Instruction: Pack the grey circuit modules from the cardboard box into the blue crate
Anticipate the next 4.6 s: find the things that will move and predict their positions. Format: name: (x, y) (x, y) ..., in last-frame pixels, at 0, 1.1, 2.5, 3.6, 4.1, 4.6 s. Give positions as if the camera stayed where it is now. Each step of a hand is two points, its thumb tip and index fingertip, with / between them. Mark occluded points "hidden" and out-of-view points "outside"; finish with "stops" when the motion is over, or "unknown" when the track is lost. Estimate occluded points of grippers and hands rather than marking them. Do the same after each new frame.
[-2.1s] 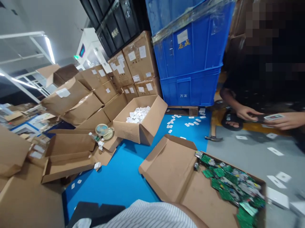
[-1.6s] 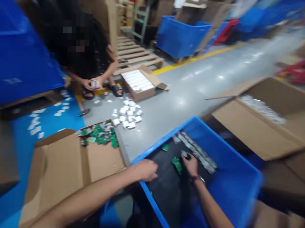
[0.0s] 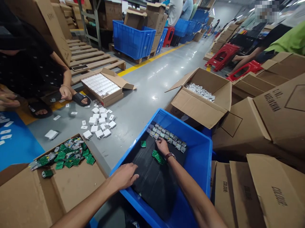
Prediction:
green and grey circuit module: (159, 141) (160, 145) (164, 143) (168, 144) hidden hidden
green and grey circuit module: (155, 154) (155, 154) (155, 154) (155, 154) (164, 157) (167, 152)
green and grey circuit module: (161, 160) (168, 150) hidden hidden hidden hidden
right hand: (155, 140)/(157, 137) (169, 144)/(167, 149) (161, 142)/(164, 138) (165, 142)/(167, 140) (164, 156)/(161, 154) (168, 156)/(164, 149)

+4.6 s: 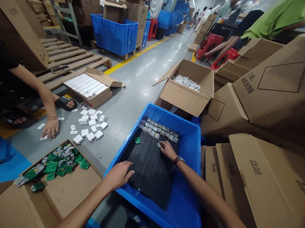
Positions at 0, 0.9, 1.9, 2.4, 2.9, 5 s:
green and grey circuit module: (137, 140) (137, 140) (137, 140) (147, 141) (166, 142) hidden
green and grey circuit module: (159, 145) (164, 139) hidden hidden hidden hidden
white plastic cover plate: hidden hidden hidden (58, 195) (58, 195) outside
left hand: (133, 170)/(133, 165) (133, 170)/(133, 165) (133, 170)/(133, 165) (133, 170)/(134, 165) (133, 170)/(133, 166) outside
right hand: (162, 148)/(158, 142) (162, 141)/(160, 136) (151, 134)/(153, 131) (148, 140)/(145, 139) (165, 142)/(166, 140) unknown

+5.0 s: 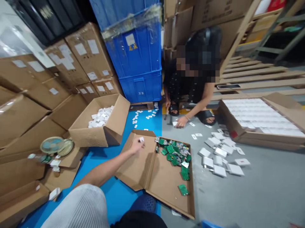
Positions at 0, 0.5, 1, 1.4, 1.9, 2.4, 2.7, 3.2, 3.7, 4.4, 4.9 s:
handful of circuit modules: hidden hidden hidden hidden hidden (179, 166) (174, 174) (178, 169) outside hidden hidden
left hand: (146, 138)/(145, 140) (153, 156)/(150, 158) (174, 166)/(180, 150) (182, 166)/(190, 156) (178, 166)/(187, 158) (179, 172)/(187, 165) (171, 179)/(181, 171) (184, 161)/(183, 164) outside outside outside

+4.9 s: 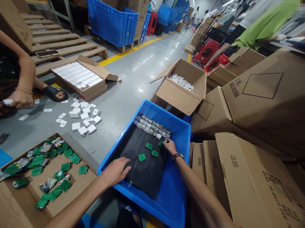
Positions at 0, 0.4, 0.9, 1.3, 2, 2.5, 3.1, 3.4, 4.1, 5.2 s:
green and grey circuit module: hidden (155, 141) (155, 141) (155, 141) (156, 144) (157, 144) (157, 143) (163, 145) hidden hidden
right hand: (162, 141)/(163, 138) (161, 145)/(163, 140) (164, 144)/(166, 140) (164, 141)/(164, 138) (155, 144)/(156, 140) (162, 143)/(164, 139) (158, 141)/(162, 140) (162, 143)/(162, 147) unknown

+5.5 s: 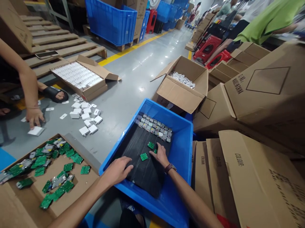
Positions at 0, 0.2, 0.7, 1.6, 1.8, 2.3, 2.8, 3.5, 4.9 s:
green and grey circuit module: (155, 151) (153, 147) (136, 134) hidden hidden hidden hidden hidden hidden
green and grey circuit module: (151, 145) (151, 145) (151, 145) (151, 145) (126, 151) (139, 133) (140, 129) hidden hidden
green and grey circuit module: (144, 156) (144, 156) (144, 156) (144, 156) (144, 156) (144, 156) (144, 156) (143, 150) (144, 134)
right hand: (151, 150)/(156, 142) (149, 147)/(150, 141) (135, 130)/(135, 130) (128, 138)/(130, 132) (125, 152)/(125, 147) (138, 132)/(140, 128) (138, 131)/(141, 126) (143, 153)/(142, 147) (143, 134)/(144, 132)

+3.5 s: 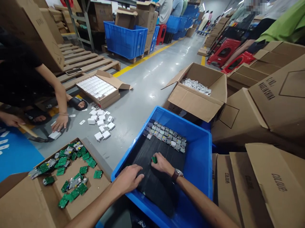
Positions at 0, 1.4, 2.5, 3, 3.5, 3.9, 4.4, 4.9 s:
green and grey circuit module: (154, 159) (155, 142) hidden hidden hidden hidden hidden hidden
handful of circuit modules: hidden hidden (70, 192) (70, 192) (76, 186) (77, 192) (83, 198) (102, 172)
left hand: (143, 173)/(144, 169) (143, 173)/(143, 169) (142, 173)/(143, 170) (114, 167)/(118, 161) (88, 190)/(76, 170) (83, 197)/(81, 180) (86, 201)/(83, 190) (110, 178)/(109, 162)
right hand: (154, 162)/(152, 156) (154, 142)/(155, 140) (139, 133)/(138, 130) (119, 136)/(124, 139) (119, 137)/(125, 141) (120, 136)/(125, 141) (119, 136)/(120, 144) (123, 160)/(116, 156)

